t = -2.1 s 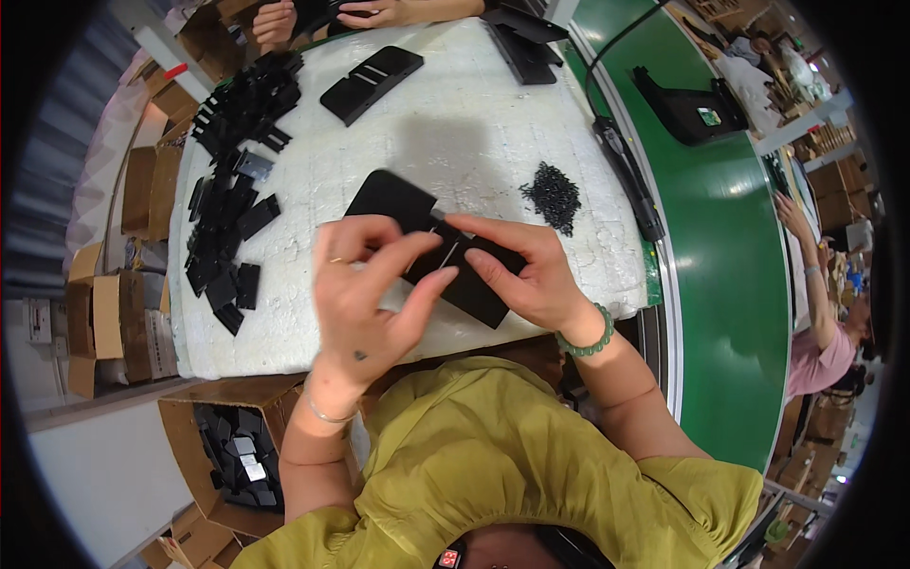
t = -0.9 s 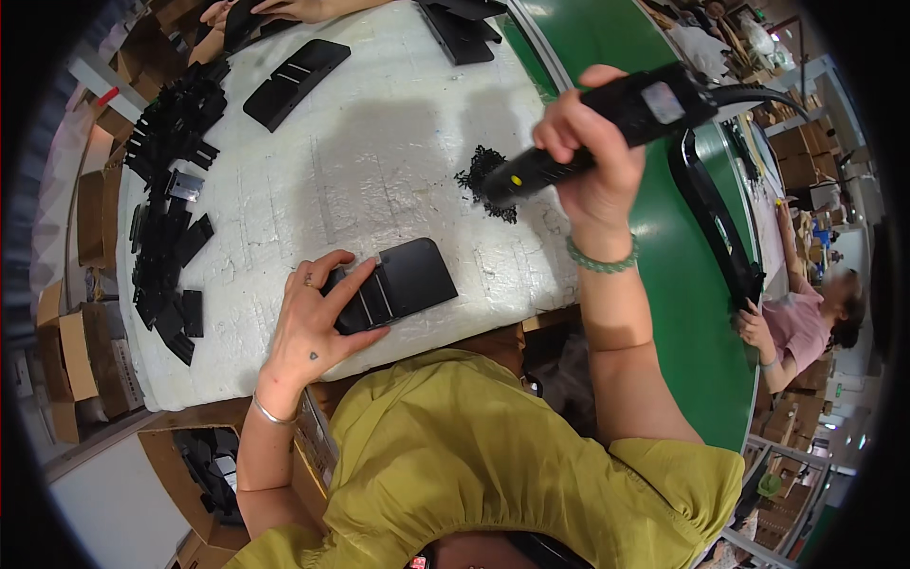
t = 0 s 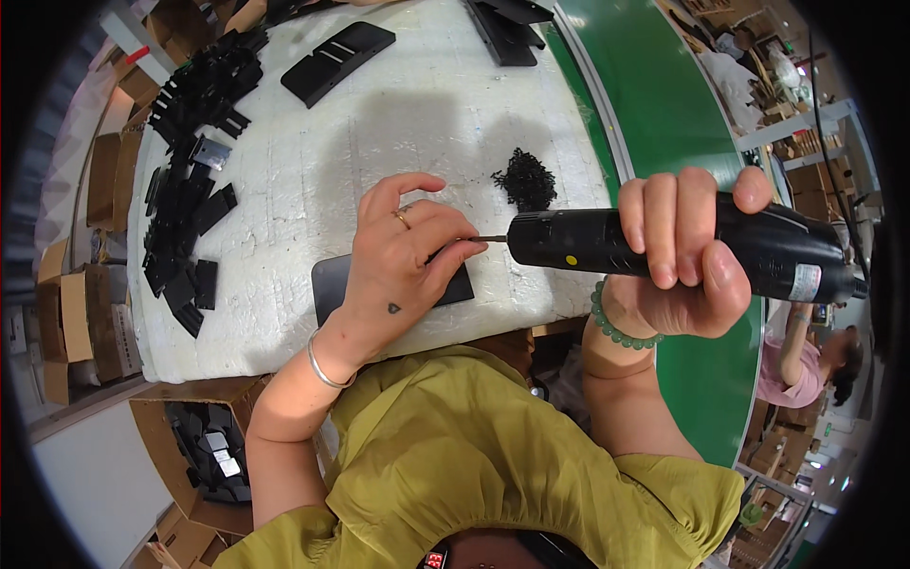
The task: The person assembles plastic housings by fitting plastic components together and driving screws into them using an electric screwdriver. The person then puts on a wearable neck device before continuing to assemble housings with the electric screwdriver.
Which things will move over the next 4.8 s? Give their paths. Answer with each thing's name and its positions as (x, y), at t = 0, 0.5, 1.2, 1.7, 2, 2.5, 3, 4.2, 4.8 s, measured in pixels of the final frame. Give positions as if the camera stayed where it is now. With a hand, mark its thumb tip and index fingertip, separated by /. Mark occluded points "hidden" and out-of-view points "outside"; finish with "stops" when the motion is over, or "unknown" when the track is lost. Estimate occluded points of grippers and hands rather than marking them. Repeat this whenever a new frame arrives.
black plastic housing: (391, 287) (391, 287) (391, 287) (391, 287) (391, 287) (391, 287) (407, 282) (406, 297) (407, 282)
black electric screwdriver: (668, 245) (548, 339) (527, 304) (535, 300) (548, 300) (551, 293) (509, 302) (465, 236) (654, 197)
small black plastic plate: hidden hidden (216, 249) (364, 279) (383, 287) (389, 285) (393, 281) (399, 278) (387, 278)
small black screw: (472, 239) hidden hidden (407, 285) (419, 287) (423, 282) (390, 293) hidden hidden
left hand: (468, 247)/(464, 235) (435, 277)/(431, 266) (236, 263)/(214, 228) (367, 278)/(373, 246) (383, 278)/(407, 248) (394, 285)/(409, 245) (401, 295)/(391, 247) (407, 300)/(395, 265) (406, 295)/(394, 225)
right hand: (713, 257)/(758, 178) (570, 392)/(648, 293) (571, 312)/(635, 192) (603, 321)/(645, 239) (614, 318)/(653, 239) (608, 310)/(646, 232) (568, 321)/(605, 232) (331, 307)/(329, 251) (635, 171)/(649, 142)

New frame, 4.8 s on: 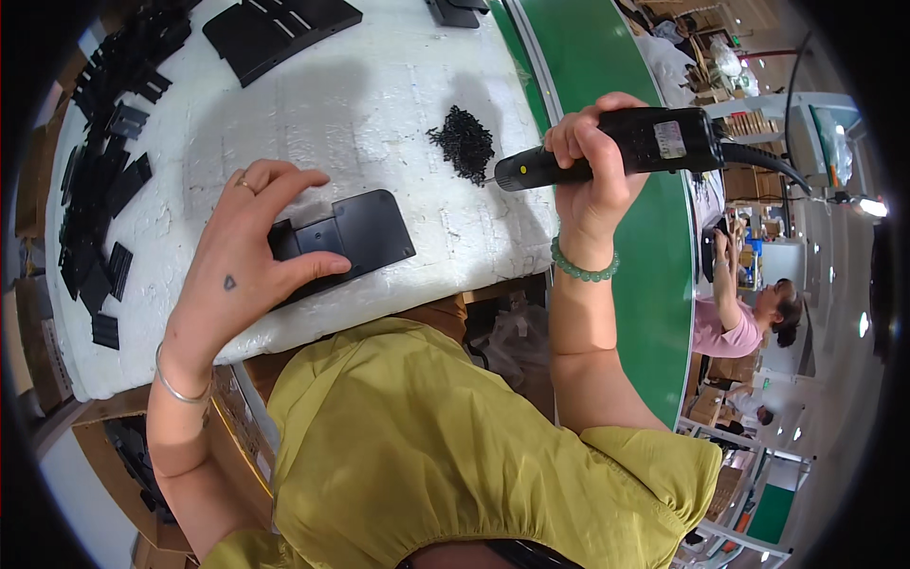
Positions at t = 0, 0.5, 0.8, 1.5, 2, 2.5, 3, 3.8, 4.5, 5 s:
black plastic housing: (334, 249) (334, 238) (325, 252) (325, 252) (325, 252) (325, 252) (327, 250) (319, 251) (302, 259) (220, 288)
black electric screwdriver: (609, 149) (618, 160) (613, 157) (677, 212) (684, 250) (614, 237) (441, 311) (390, 348) (384, 219) (407, 206)
small black screw: hidden hidden (492, 178) (493, 145) (467, 167) (352, 196) hidden hidden hidden hidden
left hand: (335, 263)/(320, 184) (379, 257)/(381, 203) (412, 244)/(419, 195) (467, 157)/(468, 153) (437, 159)/(454, 169) (330, 188)/(317, 134) (335, 253)/(308, 215) (340, 247)/(312, 218) (218, 269)/(273, 211) (267, 348)/(256, 305)
right hand: (587, 125)/(602, 98) (603, 132)/(620, 114) (597, 132)/(615, 111) (709, 214)/(746, 174) (742, 299)/(790, 251) (682, 281)/(746, 201) (416, 348)/(451, 243) (321, 356)/(330, 301) (331, 298)/(337, 218) (354, 271)/(362, 149)

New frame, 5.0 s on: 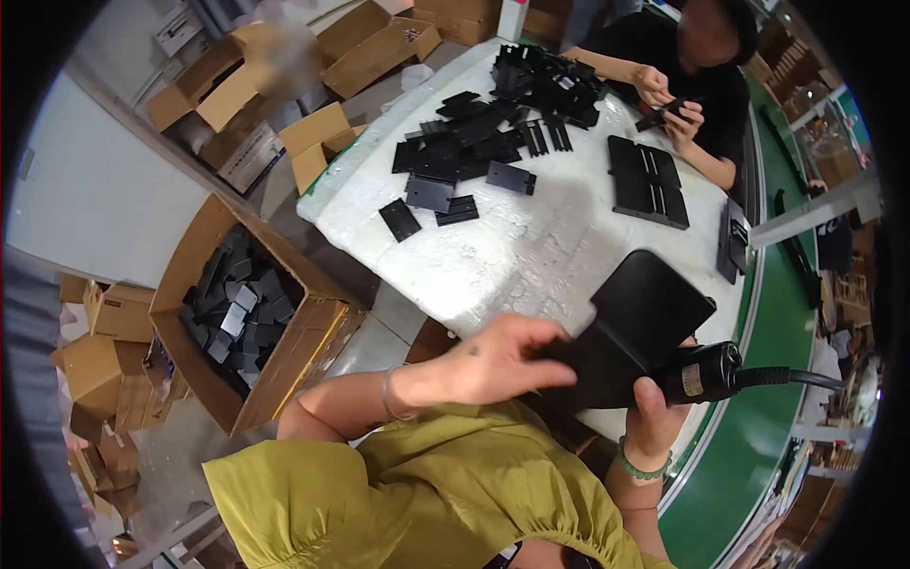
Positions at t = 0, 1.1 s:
black plastic housing: (626, 334) (484, 183)
black electric screwdriver: (682, 377) (683, 408)
left hand: (553, 373)/(564, 345) (637, 231)/(649, 178)
right hand: (639, 384)/(680, 330) (643, 385)/(682, 360)

